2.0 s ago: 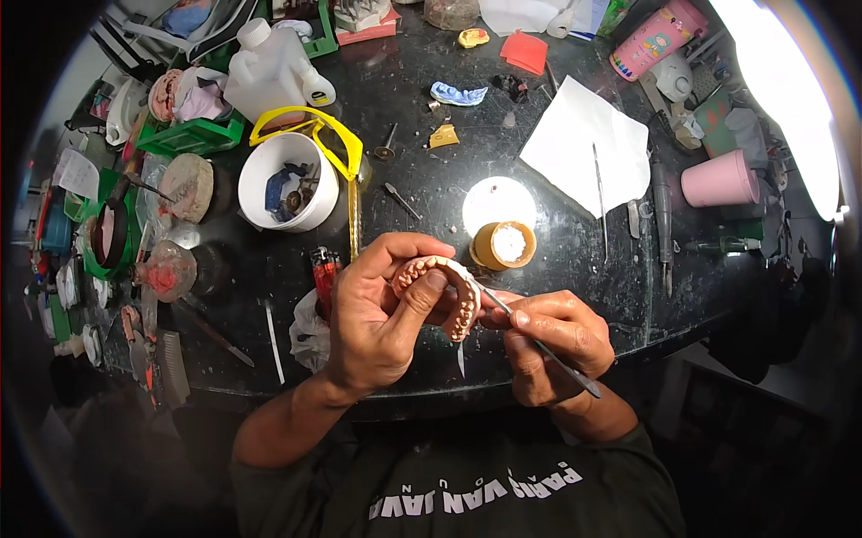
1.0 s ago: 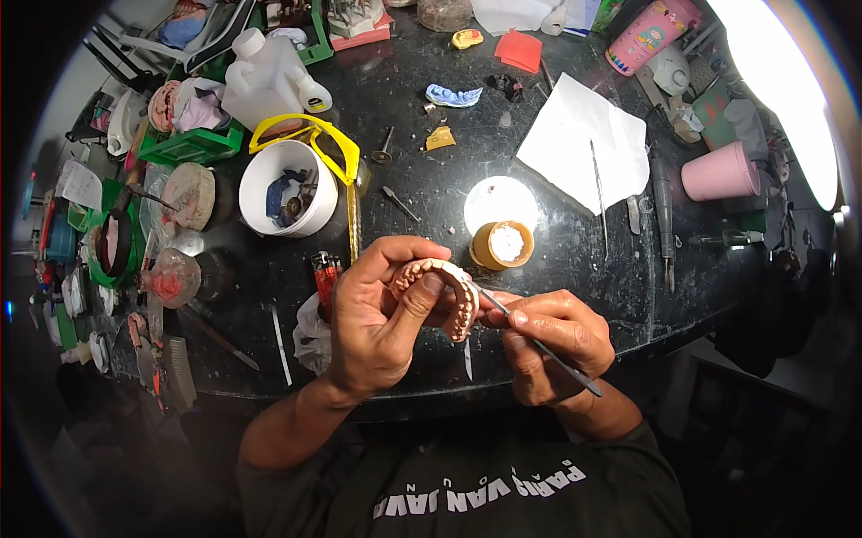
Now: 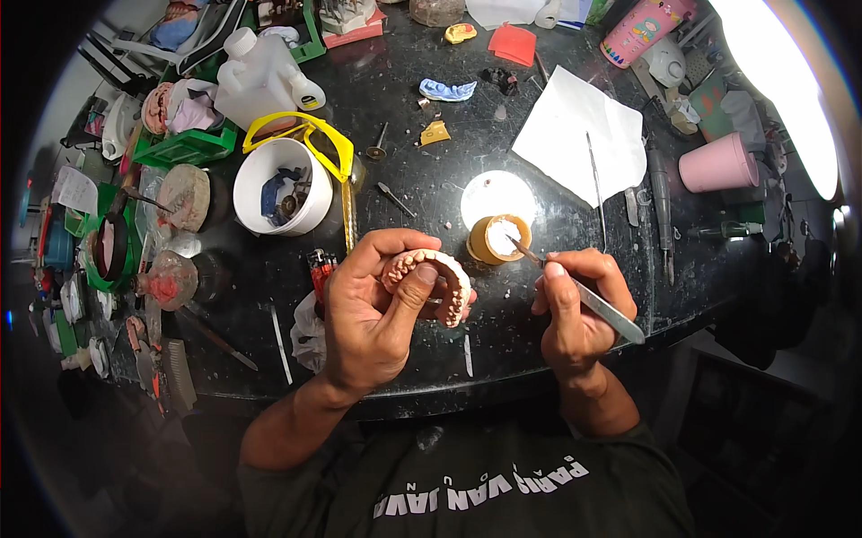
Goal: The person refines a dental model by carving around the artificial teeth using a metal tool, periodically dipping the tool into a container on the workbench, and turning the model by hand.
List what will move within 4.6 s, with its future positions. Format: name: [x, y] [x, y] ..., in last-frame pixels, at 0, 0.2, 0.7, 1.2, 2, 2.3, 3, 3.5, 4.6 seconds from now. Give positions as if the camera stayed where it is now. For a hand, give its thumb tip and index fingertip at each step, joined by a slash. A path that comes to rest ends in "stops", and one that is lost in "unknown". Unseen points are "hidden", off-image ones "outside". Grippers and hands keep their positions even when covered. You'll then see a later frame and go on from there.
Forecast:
metal scalpel with flat handle: [576, 289] [567, 285] [561, 303] [544, 324] [541, 320] [543, 320] [543, 329] stops
left hand: [427, 264]/[432, 241] [431, 264]/[436, 242] [435, 267]/[439, 244] [443, 276]/[449, 250] [444, 275]/[450, 253] [444, 275]/[450, 253] [440, 278]/[445, 251] [443, 283]/[449, 252] [443, 285]/[448, 254]
right hand: [547, 265]/[549, 261] [536, 258]/[539, 261] [534, 284]/[536, 274] [509, 313]/[512, 302] [511, 311]/[511, 297] [514, 311]/[513, 297] [518, 321]/[515, 309] stops

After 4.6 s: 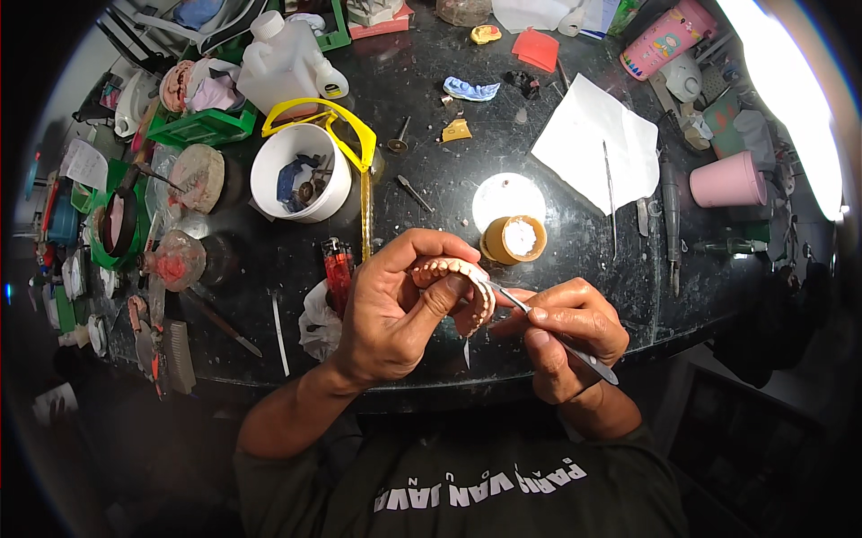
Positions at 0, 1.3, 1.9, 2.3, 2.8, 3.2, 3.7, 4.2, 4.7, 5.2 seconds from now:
pink dental arch model with teeth: [462, 280] [449, 269] [451, 282] [457, 279] [457, 278] [462, 270] [448, 276] [446, 274] [462, 272] [448, 279]
metal scalpel with flat handle: [555, 334] [575, 286] [558, 315] [560, 315] [558, 334] [559, 326] [552, 300] [547, 306] [556, 318] [531, 336]
left hand: [460, 280]/[466, 250] [452, 269]/[448, 239] [452, 280]/[452, 255] [457, 277]/[463, 250] [442, 271]/[456, 232] [443, 263]/[442, 231] [446, 265]/[427, 243] [444, 271]/[429, 250] [453, 274]/[442, 254] [446, 276]/[445, 270]
right hand: [525, 323]/[527, 310] [550, 258]/[550, 257] [529, 302]/[546, 286] [522, 303]/[546, 288] [522, 321]/[536, 306] [524, 311]/[536, 295] [536, 285]/[525, 266] [525, 289]/[533, 267] [526, 309]/[541, 292] [504, 323]/[519, 307]

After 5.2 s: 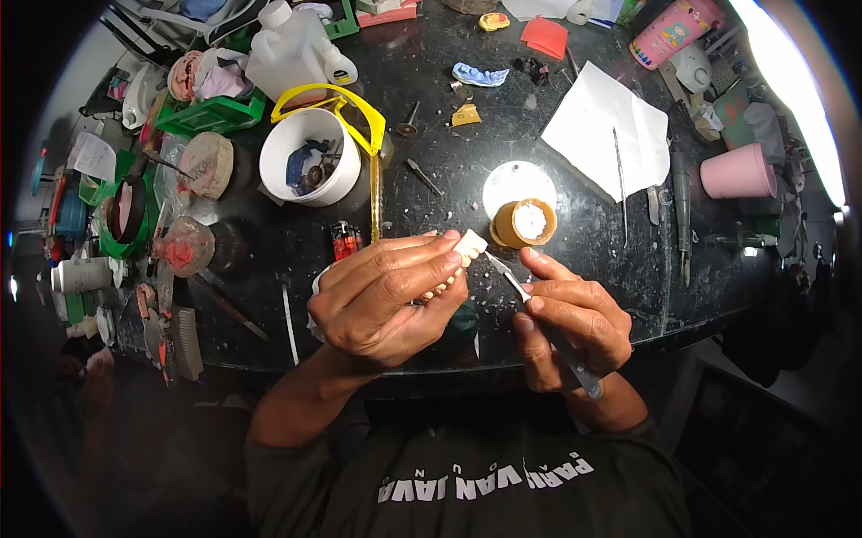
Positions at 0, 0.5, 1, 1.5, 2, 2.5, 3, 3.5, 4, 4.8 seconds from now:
pink dental arch model with teeth: [458, 260] [459, 259] [460, 261] [459, 261] [456, 258] [496, 300] [504, 304] [483, 267] [484, 262] [436, 281]
metal scalpel with flat handle: [541, 320] [541, 319] [540, 320] [543, 323] [581, 275] [613, 258] [617, 265] [608, 281] [592, 289] [534, 322]
left hand: [456, 258]/[455, 250] [458, 261]/[456, 243] [459, 261]/[454, 250] [457, 262]/[453, 250] [454, 258]/[455, 232] [497, 295]/[531, 232] [506, 300]/[534, 235] [483, 275]/[482, 245] [477, 273]/[459, 249] [426, 262]/[470, 206]
right hand: [514, 306]/[530, 289] [513, 305]/[527, 288] [514, 304]/[526, 289] [515, 306]/[529, 290] [554, 242]/[561, 249] [592, 238]/[593, 241] [605, 247]/[603, 249] [589, 278]/[590, 251] [575, 280]/[589, 244] [496, 310]/[513, 291]

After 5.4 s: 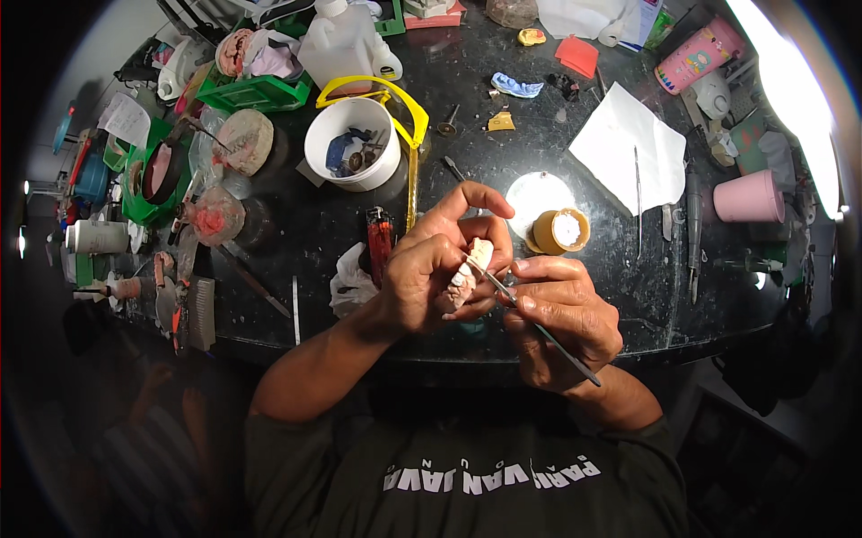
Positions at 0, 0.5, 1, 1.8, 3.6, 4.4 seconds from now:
metal scalpel with flat handle: [532, 320] [527, 321] [528, 323] [544, 297] [624, 284] [617, 279]
right hand: [498, 310]/[517, 295] [494, 313]/[511, 297] [496, 314]/[511, 301] [492, 302]/[491, 265] [610, 250]/[605, 251] [602, 250]/[594, 255]

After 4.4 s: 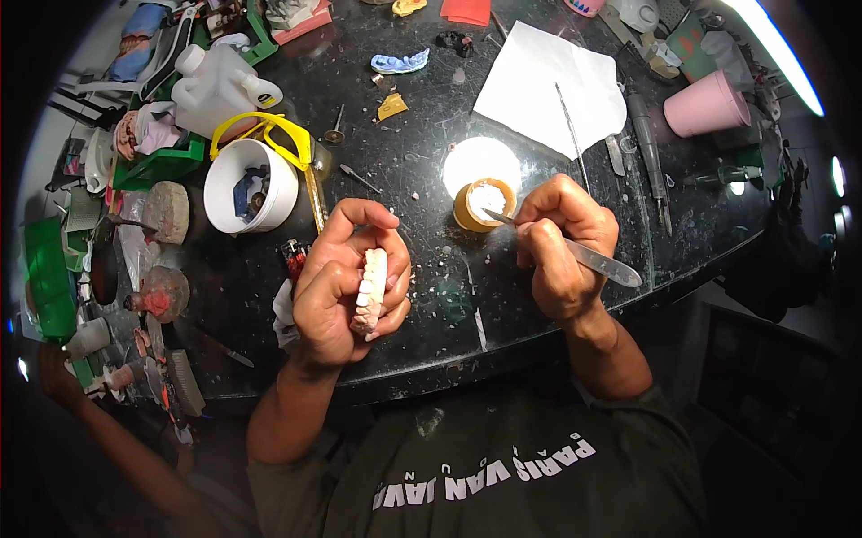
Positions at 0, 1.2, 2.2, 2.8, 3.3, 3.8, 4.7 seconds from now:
metal scalpel with flat handle: [563, 245] [455, 343] [455, 343] [557, 260] [558, 241] [502, 329] [455, 337]
left hand: [359, 269]/[386, 208] [369, 286]/[411, 216] unknown
right hand: [536, 216]/[528, 224] [428, 346]/[422, 333] [427, 346]/[419, 336] [522, 224]/[520, 220] [517, 209]/[516, 217] [459, 303]/[464, 293] [424, 337]/[420, 324]

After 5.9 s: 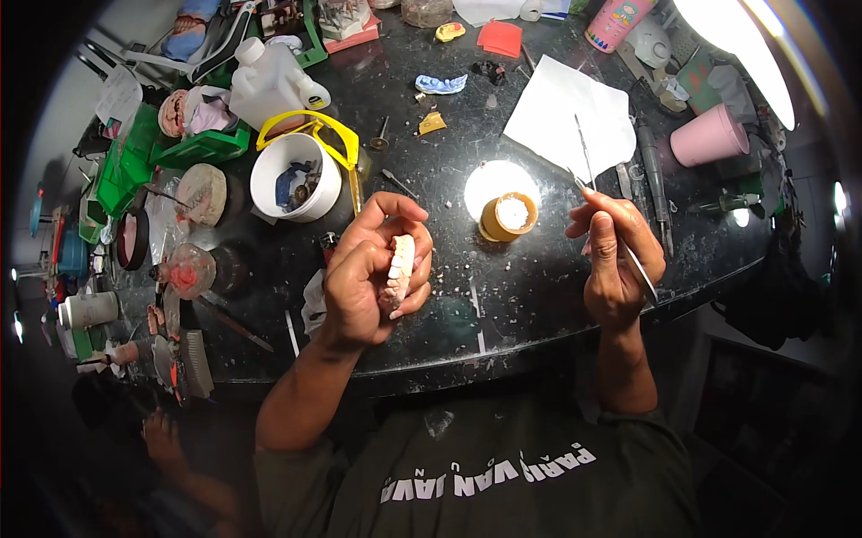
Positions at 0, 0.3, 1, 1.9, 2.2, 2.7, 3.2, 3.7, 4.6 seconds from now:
pink dental arch model with teeth: [399, 272] [410, 265] [425, 265] [437, 247] [441, 245] [446, 247] [456, 260] [468, 252] [468, 256]
metal scalpel with flat handle: [616, 234] [586, 270] [570, 268] [562, 264] [550, 262] [551, 276] stops
left hand: [390, 250]/[416, 204] [398, 246]/[417, 207] [407, 251]/[419, 216] [426, 239]/[419, 221] [431, 245]/[422, 231] [440, 235]/[433, 216] [451, 245]/[447, 230] [455, 246]/[460, 229] [449, 266]/[440, 254]
right hand: [598, 210]/[590, 187] [568, 237]/[566, 220] [556, 246]/[559, 232] [557, 250]/[553, 233] [563, 251]/[551, 231] [587, 233]/[581, 212] [606, 219]/[619, 229] [599, 233]/[613, 237] [467, 331]/[502, 256]

